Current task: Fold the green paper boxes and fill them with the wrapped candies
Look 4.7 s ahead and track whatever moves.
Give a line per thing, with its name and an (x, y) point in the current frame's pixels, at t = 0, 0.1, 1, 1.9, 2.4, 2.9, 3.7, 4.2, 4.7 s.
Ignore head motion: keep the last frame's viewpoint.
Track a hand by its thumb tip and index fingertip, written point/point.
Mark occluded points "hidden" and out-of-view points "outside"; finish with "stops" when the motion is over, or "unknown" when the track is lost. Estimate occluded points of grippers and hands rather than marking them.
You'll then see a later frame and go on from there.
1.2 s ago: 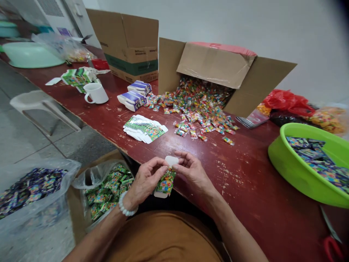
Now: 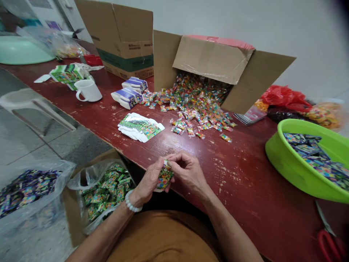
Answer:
green paper box: (164, 177) (163, 178) (161, 168) (173, 178) (168, 175) (167, 180) (164, 179) (160, 177) hidden
wrapped candy: (226, 138) (226, 138) (214, 139) hidden hidden hidden hidden hidden hidden
left hand: (164, 157)/(176, 157) (164, 156)/(175, 155) (164, 161)/(160, 153) (177, 182)/(178, 169) (170, 162)/(176, 160) (172, 163)/(177, 161) (167, 159)/(174, 158) (160, 155)/(171, 157) unknown
right hand: (169, 161)/(169, 165) (168, 165)/(167, 170) (210, 140)/(210, 136) unknown

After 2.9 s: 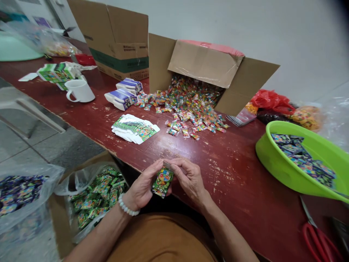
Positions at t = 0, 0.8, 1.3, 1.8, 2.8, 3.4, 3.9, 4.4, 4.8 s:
green paper box: (162, 181) (159, 181) (156, 179) hidden hidden hidden hidden hidden hidden
green paper box: (140, 129) (140, 129) (140, 129) (140, 129) (140, 129) (161, 151) (155, 160) (147, 171) (152, 183)
left hand: (167, 164)/(172, 163) (162, 160)/(169, 159) (155, 156)/(166, 158) unknown
right hand: (172, 168)/(166, 167) (160, 181)/(161, 170) (156, 189)/(151, 163) (172, 164)/(172, 153) (173, 161)/(177, 150) (156, 172)/(155, 161) (156, 181)/(153, 169) (153, 190)/(149, 175) (161, 170)/(160, 168)

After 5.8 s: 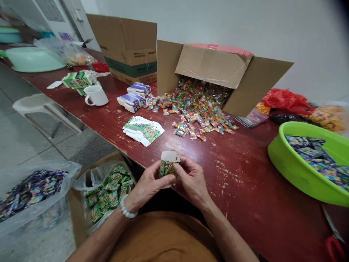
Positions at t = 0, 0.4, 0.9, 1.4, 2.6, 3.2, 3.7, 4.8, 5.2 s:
green paper box: (167, 169) (169, 172) (168, 181) (166, 180) (167, 177) (165, 179) (151, 199) (170, 172) (172, 176)
red wrapped candy: (202, 138) (202, 138) (202, 138) (202, 138) (202, 138) (202, 138) (198, 139) (177, 159) (178, 163)
left hand: (174, 176)/(171, 169) (168, 170)/(165, 158) (168, 168)/(166, 170) (166, 163)/(177, 171) (169, 164)/(180, 159) (168, 162)/(172, 155) (153, 194)/(158, 181) (174, 175)/(177, 163) (177, 176)/(178, 166)
right hand: (173, 166)/(172, 158) (174, 164)/(176, 159) (173, 164)/(175, 157) (175, 166)/(173, 167) (173, 166)/(173, 170) (171, 170)/(166, 161) (199, 141)/(197, 137) (185, 157)/(182, 149) (183, 160)/(181, 160)

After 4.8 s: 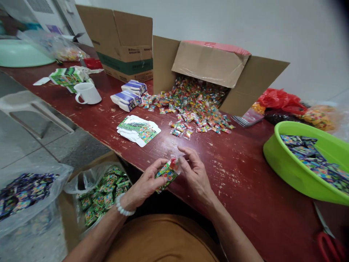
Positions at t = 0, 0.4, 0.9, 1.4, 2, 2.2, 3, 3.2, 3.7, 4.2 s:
green paper box: (166, 175) (168, 180) (167, 180) (166, 179) (165, 181) (162, 182) (164, 182) (164, 182) (161, 181) (161, 182)
left hand: (171, 178)/(174, 165) (174, 179)/(175, 168) (175, 179)/(176, 171) (173, 176)/(175, 167) (166, 164)/(171, 165) (166, 166)/(168, 168) (170, 165)/(174, 163) (169, 166)/(175, 163) (164, 164)/(169, 163) (163, 160)/(172, 161)
right hand: (182, 159)/(179, 151) (180, 162)/(178, 162) (183, 166)/(181, 169) (181, 168)/(178, 170) (175, 168)/(175, 162) (171, 169)/(171, 169) (169, 172)/(171, 171) (171, 170)/(172, 171) (166, 179)/(165, 173) (164, 189)/(161, 162)

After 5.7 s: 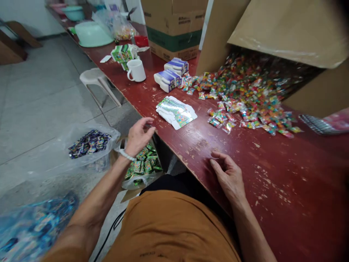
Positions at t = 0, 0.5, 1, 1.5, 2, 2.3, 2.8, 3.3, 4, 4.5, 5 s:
green paper box: (179, 112) (179, 111) (196, 136) (202, 177) (209, 177) (209, 171) (204, 171) (206, 165) (206, 170) stops
left hand: (154, 128)/(153, 121) (184, 123)/(177, 115) (193, 135)/(186, 134) (212, 184)/(219, 195) (214, 197)/(216, 194) (216, 183)/(220, 187) (216, 184)/(205, 191) (219, 171)/(212, 184) (220, 168)/(216, 187) (218, 172)/(214, 187) (221, 176)/(216, 184)
right hand: (212, 161)/(212, 155) (212, 159)/(208, 156) (217, 155)/(219, 145) (216, 161)/(207, 153) (220, 167)/(218, 148) (220, 164)/(224, 147) (213, 172)/(211, 168) (219, 166)/(216, 153) (214, 166)/(215, 160) (218, 165)/(219, 162) (218, 169)/(216, 166)

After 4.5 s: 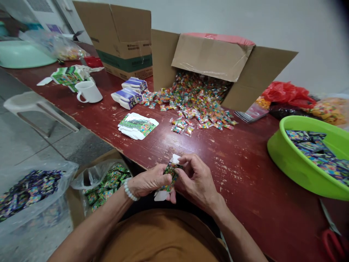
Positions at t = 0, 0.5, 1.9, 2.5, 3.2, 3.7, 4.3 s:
green paper box: (168, 177) (168, 178) (171, 163) (174, 171) (170, 181) (169, 180) (168, 176)
left hand: (173, 177)/(179, 191) (175, 180)/(180, 188) (179, 170)/(177, 163) (173, 169)/(171, 156) (172, 167)/(166, 162) (171, 158)/(182, 160) (170, 157)/(180, 158)
right hand: (179, 170)/(179, 167) (180, 173)/(178, 171) (179, 161)/(177, 163) (181, 161)/(180, 158) (177, 164)/(176, 164) (178, 166)/(175, 169) (174, 165)/(172, 170)

